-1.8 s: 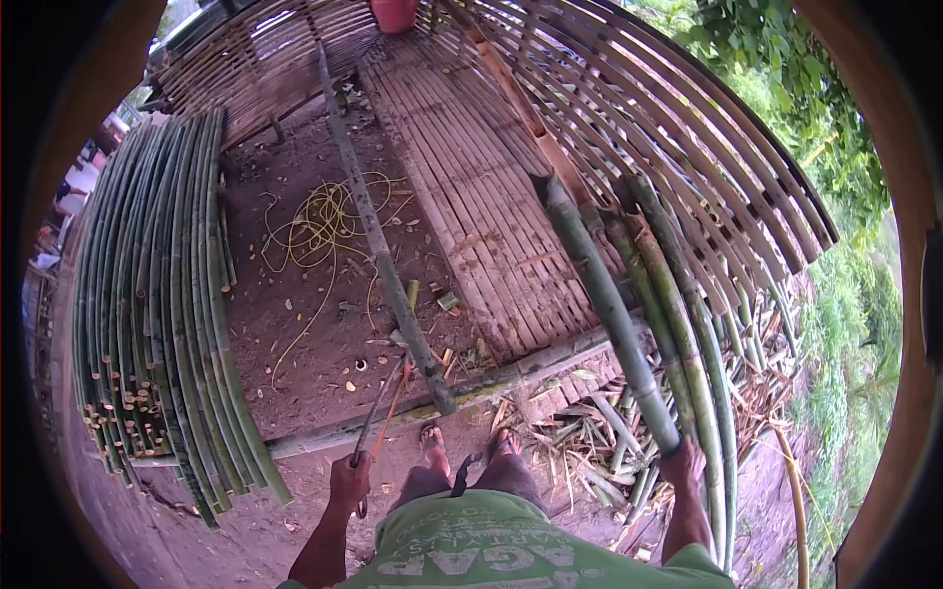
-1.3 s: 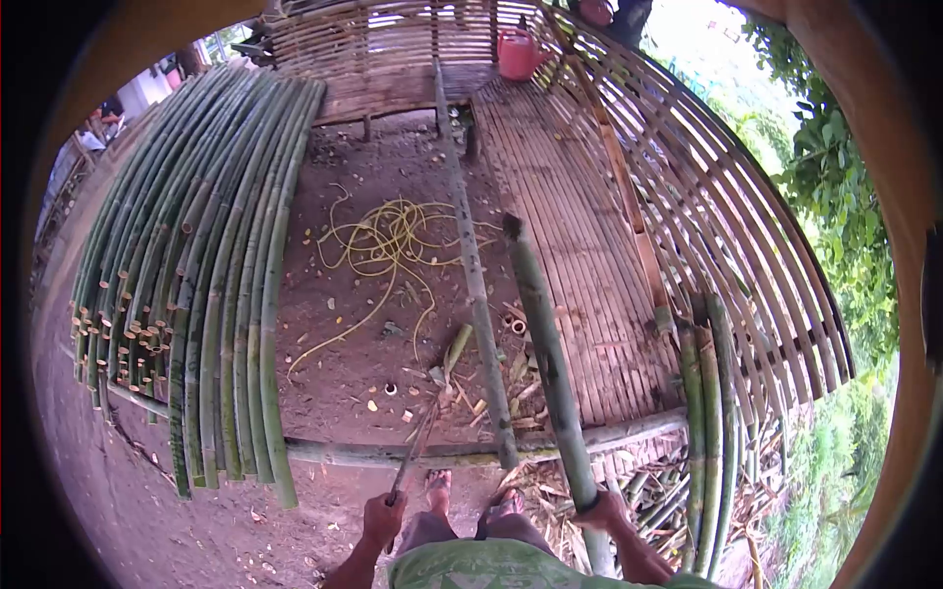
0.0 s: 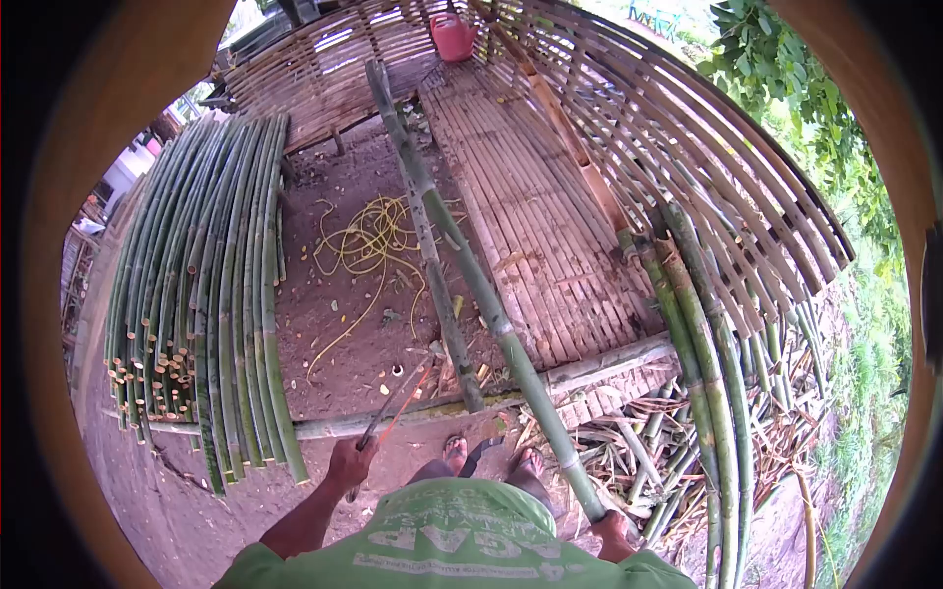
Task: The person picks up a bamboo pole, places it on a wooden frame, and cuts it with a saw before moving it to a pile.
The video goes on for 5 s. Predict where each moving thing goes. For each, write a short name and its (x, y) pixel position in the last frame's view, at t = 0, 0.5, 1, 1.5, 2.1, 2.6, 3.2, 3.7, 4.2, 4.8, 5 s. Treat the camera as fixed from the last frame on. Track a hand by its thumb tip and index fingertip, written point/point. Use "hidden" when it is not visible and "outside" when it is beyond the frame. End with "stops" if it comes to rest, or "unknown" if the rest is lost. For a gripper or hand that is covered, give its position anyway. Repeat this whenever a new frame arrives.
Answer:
hacksaw with orange blade: (393, 401) (407, 414) (422, 418) (419, 411) (413, 414) (406, 419) (404, 389) (448, 412) (434, 418) (456, 417) (458, 423)
smooth green bamboo pole: (474, 277) (489, 250) (484, 267) (478, 249) (469, 233) (464, 232) (469, 292) (467, 300) (451, 257) (459, 287) (464, 309)
left hand: (377, 441)/(370, 454) (394, 443)/(393, 458) (408, 449)/(405, 461) (402, 443)/(394, 461) (408, 446)/(396, 456) (399, 449)/(394, 462) (358, 441)/(349, 448) (401, 435)/(393, 435) (399, 440)/(393, 437) (404, 442)/(398, 441) (404, 448)/(388, 449)
right hand: (587, 531)/(605, 519) (580, 450)/(607, 426) (590, 526)/(603, 521) (579, 527)/(597, 509) (575, 531)/(592, 519) (557, 507)/(580, 491) (526, 506)/(543, 492) (514, 499)/(526, 490) (517, 510)/(535, 501) stops

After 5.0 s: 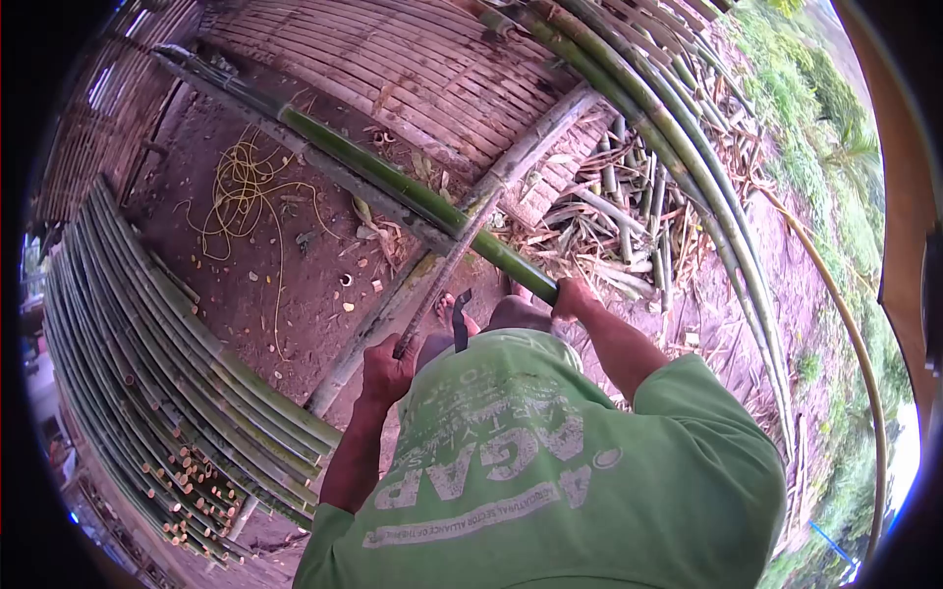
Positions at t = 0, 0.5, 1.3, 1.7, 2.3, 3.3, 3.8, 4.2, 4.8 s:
hacksaw with orange blade: (448, 271) (446, 265) (460, 297) (485, 300) (506, 342) (504, 351) (510, 324) (512, 319) (518, 312)
smooth green bamboo pole: (368, 165) (368, 167) (375, 167) (354, 135) (351, 186) (362, 195) (362, 197) (365, 201) (365, 207)
left hand: (418, 339)/(403, 353) (414, 318)/(404, 330) (423, 353)/(413, 361) (451, 360)/(436, 365) (483, 403)/(466, 405) (488, 411)/(477, 415) (492, 375)/(483, 375) (495, 369)/(483, 374) (501, 358)/(489, 359)
right hand: (555, 317)/(560, 298) (557, 314)/(560, 298) (547, 332)/(556, 305) (512, 296)/(510, 282) (515, 324)/(517, 311) stops

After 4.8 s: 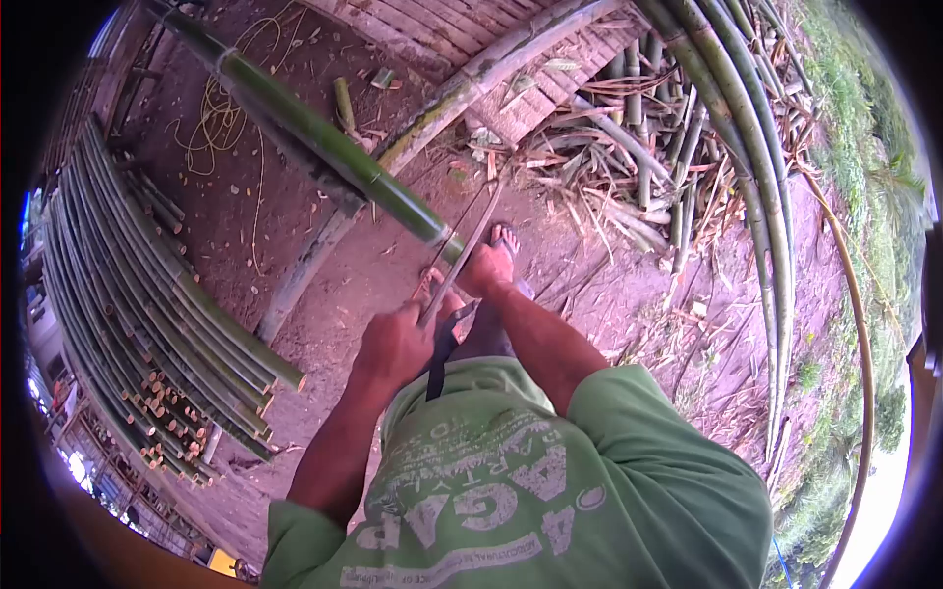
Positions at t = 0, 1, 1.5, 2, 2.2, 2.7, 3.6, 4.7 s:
hacksaw with orange blade: (463, 253) (414, 318) (410, 323) (409, 318) (431, 277) (407, 318) (449, 253) (412, 314)
smooth green bamboo pole: (295, 115) (282, 114) (279, 111) (282, 118) (284, 118) (285, 117) (289, 123) (284, 135)
left hand: (430, 312)/(417, 311) (378, 393)/(367, 392) (379, 398)/(367, 392) (379, 395)/(371, 390) (399, 341)/(388, 335) (377, 386)/(364, 382) (425, 304)/(413, 300) (376, 400)/(360, 399)
right hand: (466, 268)/(480, 250) (453, 277)/(472, 251) (459, 282)/(472, 260) (452, 277)/(467, 256) (454, 275)/(469, 251) (461, 276)/(475, 247) (453, 287)/(469, 267) (458, 287)/(470, 267)

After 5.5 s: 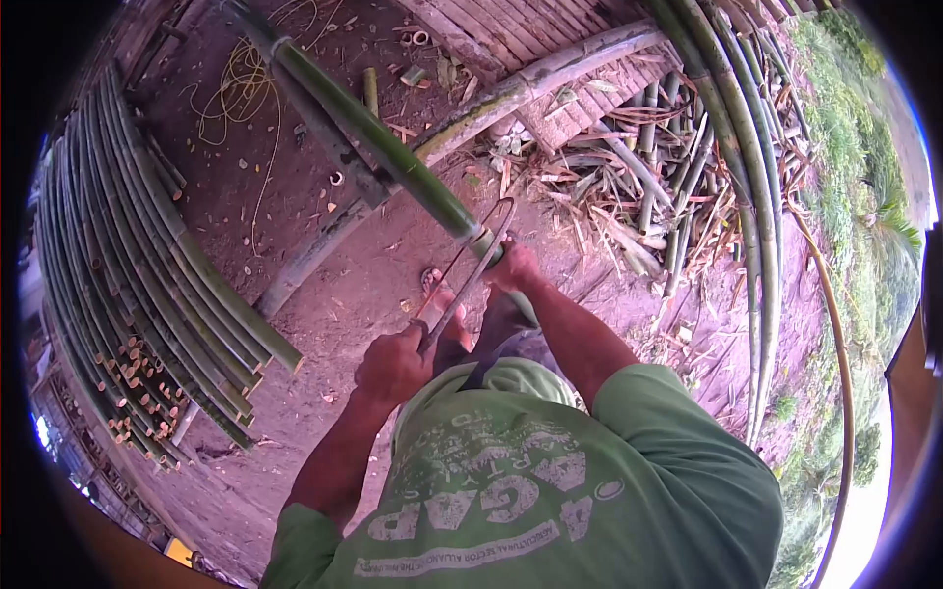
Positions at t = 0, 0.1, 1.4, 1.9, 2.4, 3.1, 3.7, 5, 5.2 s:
hacksaw with orange blade: (466, 274) (464, 277) (356, 375) (339, 392) (336, 385) (351, 400) (334, 365) (335, 383) (338, 376)
smooth green bamboo pole: (339, 103) (341, 100) (284, 46) (261, 75) (211, 110) (136, 251) (134, 242) stops
mottled green bamboo pole: hidden hidden (454, 195) (454, 195) (454, 195) (454, 195) (476, 229) (331, 27) (344, 25)
left hand: (437, 340)/(423, 335) (429, 341)/(417, 338) (358, 402)/(353, 405) (343, 419)/(341, 421) (343, 415)/(343, 417) (365, 430)/(367, 433) (340, 393)/(342, 400) (346, 421)/(344, 432) (338, 409)/(337, 419)
right hand: (484, 279)/(501, 248) (484, 277)/(501, 245) (404, 250)/(422, 208) (370, 308)/(387, 270) (394, 290)/(401, 249) (256, 408)/(240, 371) (503, 277)/(526, 231) (542, 276)/(557, 232) (542, 270)/(551, 258)

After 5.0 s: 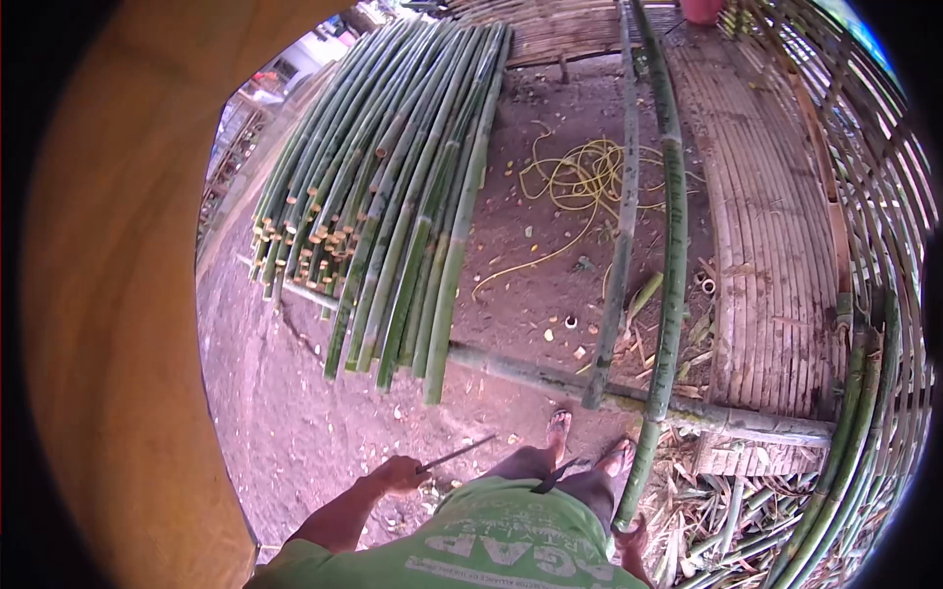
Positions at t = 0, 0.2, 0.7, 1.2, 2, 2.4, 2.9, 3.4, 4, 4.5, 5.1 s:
hacksaw with orange blade: (451, 455) (454, 451) (461, 413) (450, 437) (474, 416) (477, 427) (463, 434) (465, 421) (466, 402) (424, 399) (537, 394)
mottled green bamboo pole: (675, 265) (681, 263) (666, 273) (652, 301) (670, 338) (667, 338) (664, 242) (658, 261) (653, 320) (645, 387) (639, 404)
left hand: (431, 477)/(418, 476) (432, 465)/(420, 464) (439, 433)/(430, 435) (432, 454)/(425, 459) (456, 430)/(448, 429) (459, 439)/(449, 438) (445, 452)/(437, 453) (441, 445)/(434, 447) (447, 416)/(438, 410) (372, 426)/(357, 431) (448, 411)/(433, 411)
right hand: (606, 529)/(643, 514) (610, 523)/(622, 522) (659, 412)/(676, 413) (656, 375)/(673, 377) (668, 430)/(705, 397) (656, 448)/(702, 418) (663, 286)/(694, 259) (653, 414)/(699, 391) (624, 463)/(651, 457) (595, 493)/(611, 490) (581, 429)/(639, 419)

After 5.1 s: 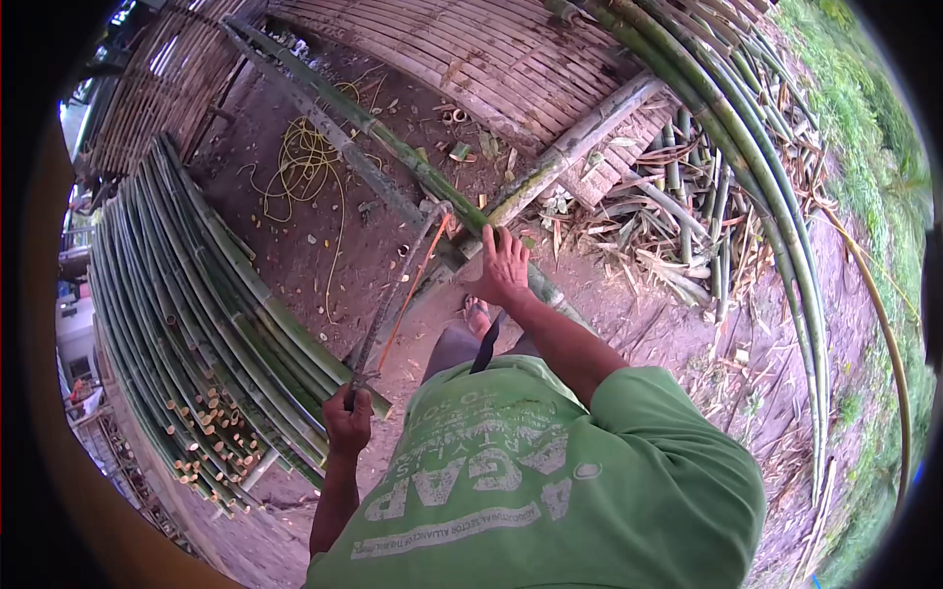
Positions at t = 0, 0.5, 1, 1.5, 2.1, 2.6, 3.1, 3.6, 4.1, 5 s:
hacksaw with orange blade: (398, 300) (351, 286) (351, 267) (449, 246) (473, 238) (485, 236) (480, 296) (481, 303) (488, 305) (527, 263)
mottled green bamboo pole: (464, 211) (441, 193) (462, 170) (501, 190) (494, 186) (505, 187) (497, 226) (494, 241) stops
left hand: (363, 390)/(363, 406) (327, 368)/(320, 384) (325, 347)/(321, 363) (401, 310)/(392, 322) (425, 295)/(416, 302) (437, 292)/(429, 301) (428, 347)/(417, 354) (427, 360)/(417, 368) (438, 359)/(428, 365) (499, 296)/(491, 301)
right hand: (469, 283)/(491, 224) (467, 244)/(472, 197) (482, 217)/(488, 165) (529, 219)/(549, 227) (521, 205)/(542, 225) (532, 207)/(551, 224) (545, 287)/(553, 280) (540, 297)/(542, 292) stops

